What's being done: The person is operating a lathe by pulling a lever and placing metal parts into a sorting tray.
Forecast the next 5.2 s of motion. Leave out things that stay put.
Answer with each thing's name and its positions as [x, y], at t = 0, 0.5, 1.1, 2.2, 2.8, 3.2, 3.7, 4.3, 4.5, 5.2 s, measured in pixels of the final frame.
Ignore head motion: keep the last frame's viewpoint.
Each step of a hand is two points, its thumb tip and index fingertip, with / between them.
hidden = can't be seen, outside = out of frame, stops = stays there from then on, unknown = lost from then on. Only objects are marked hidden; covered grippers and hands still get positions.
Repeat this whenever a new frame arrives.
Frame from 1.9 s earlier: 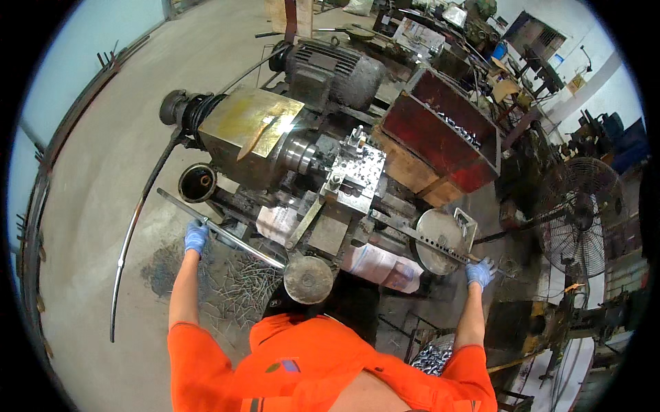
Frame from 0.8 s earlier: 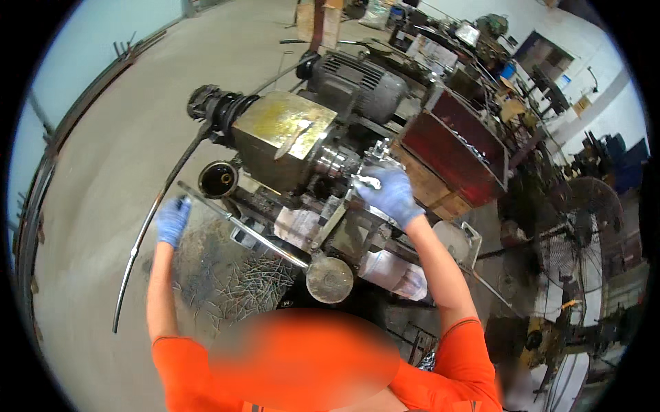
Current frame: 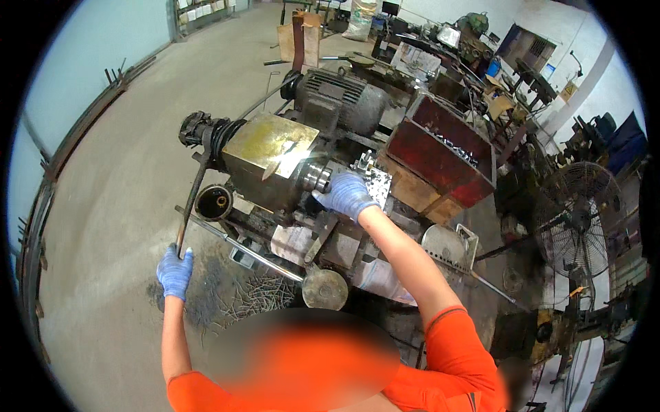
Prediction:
long curved clamping lever: [184, 227] [200, 211] [200, 211] [200, 211] [200, 211] [200, 211] [200, 211] [200, 211] [200, 211] [182, 219]
wooden-handled brush: [276, 162] [276, 162] [326, 190] [272, 149] [280, 157] stops
small shiny metal part: [332, 182] [457, 151] hidden hidden hidden hidden hidden hidden hidden hidden
small shiny metal part: hidden hidden hidden hidden hidden [446, 352] [463, 347] [377, 209] [334, 184] [332, 178]
left hand: [189, 250]/[174, 246] [257, 180]/[243, 153] [318, 201]/[316, 191] [245, 184]/[241, 175] [266, 226]/[264, 226] [266, 228]/[263, 228] [278, 233]/[271, 235] [193, 215]/[190, 209] [164, 251]/[162, 246] [172, 254]/[173, 258]
right hand: [317, 193]/[337, 189] [445, 151]/[460, 139] [433, 270]/[438, 265] [486, 327]/[487, 333] [457, 353]/[459, 360] [451, 351]/[454, 358] [468, 346]/[466, 345] [363, 211]/[365, 204] [318, 202]/[340, 194] [310, 187]/[330, 185]

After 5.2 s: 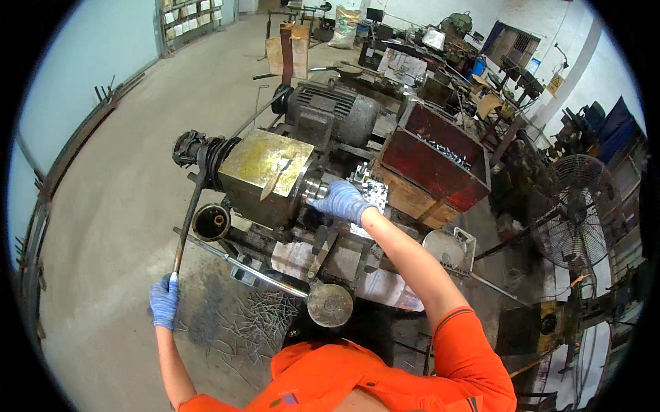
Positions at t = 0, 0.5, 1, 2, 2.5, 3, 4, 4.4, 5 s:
long curved clamping lever: [183, 242] [181, 256] [147, 236] [164, 243] stops
steel carriage feed lever with disc: [497, 288] [497, 288] [497, 288] [505, 295] [496, 294] [474, 329] [472, 331] stops
sliding lathe tool block: [371, 200] [371, 200] [371, 200] [363, 207] [363, 205] [356, 206] stops
left hand: [173, 276]/[175, 280] [177, 298]/[167, 297] [126, 269]/[123, 262] [231, 262]/[227, 260] [187, 236]/[190, 240] [201, 233]/[203, 234] stops
right hand: [308, 202]/[327, 199] [309, 178]/[321, 191] [313, 173]/[326, 191] [487, 270]/[482, 279] [488, 298]/[500, 291] [483, 368]/[489, 370] [477, 375]/[484, 377] [476, 375]/[483, 378] [473, 379]/[482, 380]

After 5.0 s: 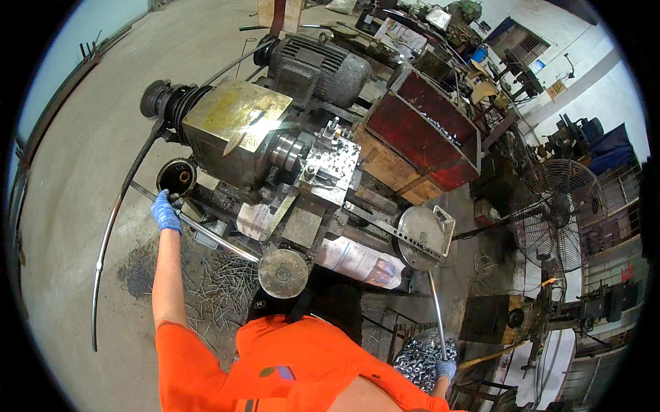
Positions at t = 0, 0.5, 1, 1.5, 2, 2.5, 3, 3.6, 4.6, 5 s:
steel carriage feed lever with disc: [437, 313] [436, 312] [435, 314] [434, 314] [434, 316] [432, 315] [432, 316] [451, 297] [471, 264] [471, 264]
left hand: [165, 189]/[168, 189] [163, 191]/[166, 191] [163, 190]/[166, 190] [163, 189]/[167, 190] [164, 189]/[167, 189] [162, 189]/[165, 190] [162, 189]/[166, 189] [158, 192]/[161, 193] [200, 232]/[196, 231] [208, 237]/[201, 234]
right hand: [438, 361]/[447, 363] [435, 361]/[446, 363] [436, 363]/[446, 365] [435, 362]/[445, 365] [435, 365]/[441, 369] [432, 364]/[441, 369] [430, 367]/[436, 371] [453, 309]/[458, 311] [417, 303]/[421, 304] [428, 278]/[431, 278]

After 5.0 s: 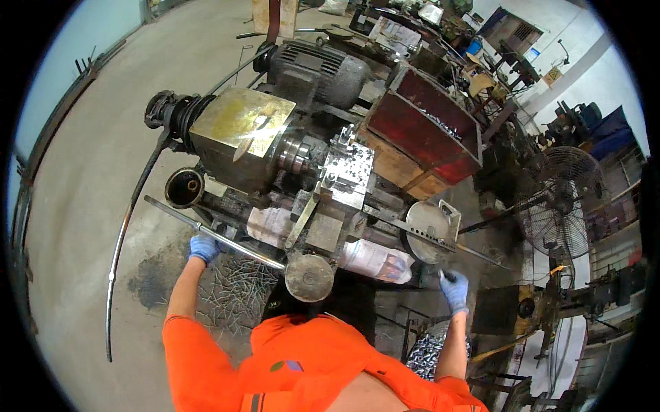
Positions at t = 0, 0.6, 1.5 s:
long curved clamping lever: [128, 216] [128, 216] [151, 212]
left hand: [220, 244]/[213, 242] [110, 224]/[110, 227] [155, 229]/[153, 228]
right hand: [441, 273]/[444, 273] [294, 174]/[314, 170] [306, 162]/[332, 167]

